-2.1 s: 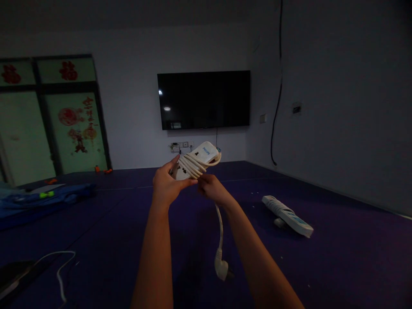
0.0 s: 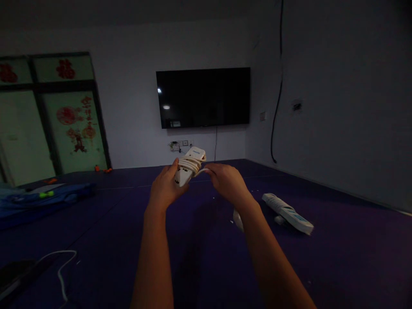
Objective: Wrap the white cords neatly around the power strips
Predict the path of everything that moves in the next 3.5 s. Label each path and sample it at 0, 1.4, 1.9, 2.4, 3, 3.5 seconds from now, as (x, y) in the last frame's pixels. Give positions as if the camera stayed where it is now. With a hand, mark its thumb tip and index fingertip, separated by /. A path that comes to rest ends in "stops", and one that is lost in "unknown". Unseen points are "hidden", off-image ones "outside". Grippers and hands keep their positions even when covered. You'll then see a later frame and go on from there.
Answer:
white power strip with coiled cord: (190, 166) (226, 199) (245, 223) (209, 162) (183, 151) (176, 157)
left hand: (186, 185)/(178, 159) (216, 218)/(217, 186) (227, 250)/(229, 170) (207, 183)/(188, 148) (195, 162)/(177, 156) unknown
right hand: (206, 171)/(204, 174) (212, 180)/(220, 181) (221, 190)/(220, 189) (202, 175)/(199, 178) (193, 174)/(189, 179) (181, 184)/(182, 174)

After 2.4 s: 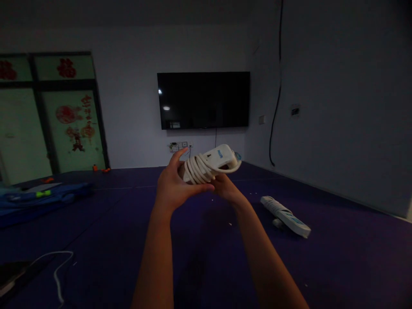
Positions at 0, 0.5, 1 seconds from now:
white power strip with coiled cord: (209, 164) (183, 153) (176, 159)
left hand: (207, 185)/(188, 150) (195, 164)/(177, 158) unknown
right hand: (201, 177)/(199, 180) (193, 176)/(188, 180) (181, 185)/(182, 176)

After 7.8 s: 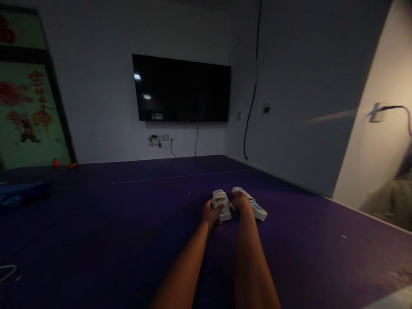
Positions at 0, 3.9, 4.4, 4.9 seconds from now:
left hand: (224, 204)/(216, 199) (221, 201)/(214, 202) (154, 205)/(151, 191) (184, 275)/(177, 224)
right hand: (235, 203)/(231, 196) (260, 167)/(256, 169) (212, 144)/(200, 144) (168, 256)/(161, 232)

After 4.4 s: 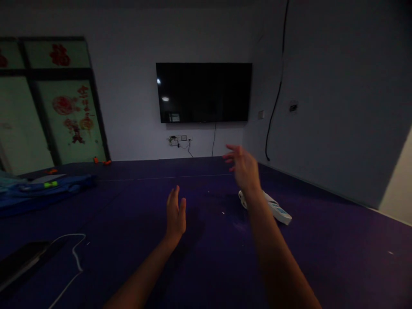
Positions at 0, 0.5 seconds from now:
left hand: (183, 199)/(179, 187) (210, 261)/(203, 218)
right hand: (239, 149)/(225, 148) (194, 244)/(188, 223)

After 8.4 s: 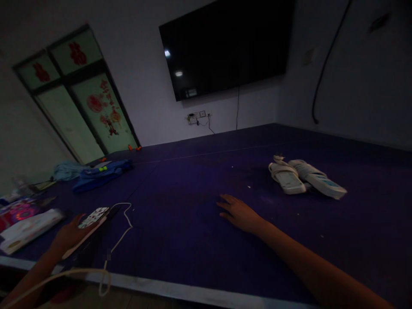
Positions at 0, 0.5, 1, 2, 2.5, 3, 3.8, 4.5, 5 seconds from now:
white power strip with coiled cord: (287, 177) (287, 177) (287, 177) (287, 177) (287, 177) (289, 177) (291, 177) (291, 176) (284, 168)
right hand: (221, 215)/(216, 205) (220, 211)/(215, 203) (230, 192)/(238, 203) (263, 141)/(266, 140) (272, 155)/(283, 148) unknown

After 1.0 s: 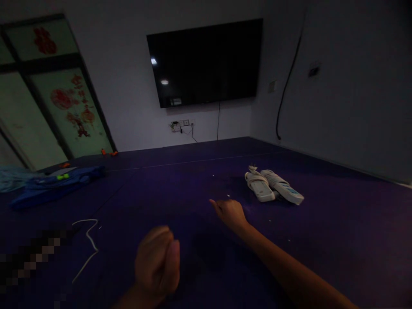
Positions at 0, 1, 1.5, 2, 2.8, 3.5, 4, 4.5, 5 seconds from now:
white power strip with coiled cord: (260, 186) (260, 186) (260, 186) (261, 186) (263, 185) (263, 185) (258, 177) (220, 151) (193, 155)
left hand: (174, 244)/(174, 256) (158, 150)/(160, 154) (153, 150)/(155, 154) (160, 150)/(163, 155) (174, 150)/(175, 155) (170, 149)/(172, 155) (169, 149)/(171, 155) (185, 146)/(184, 149) (178, 143)/(180, 136)
right hand: (211, 201)/(218, 212) (241, 152)/(243, 152) (248, 165)/(256, 159) unknown

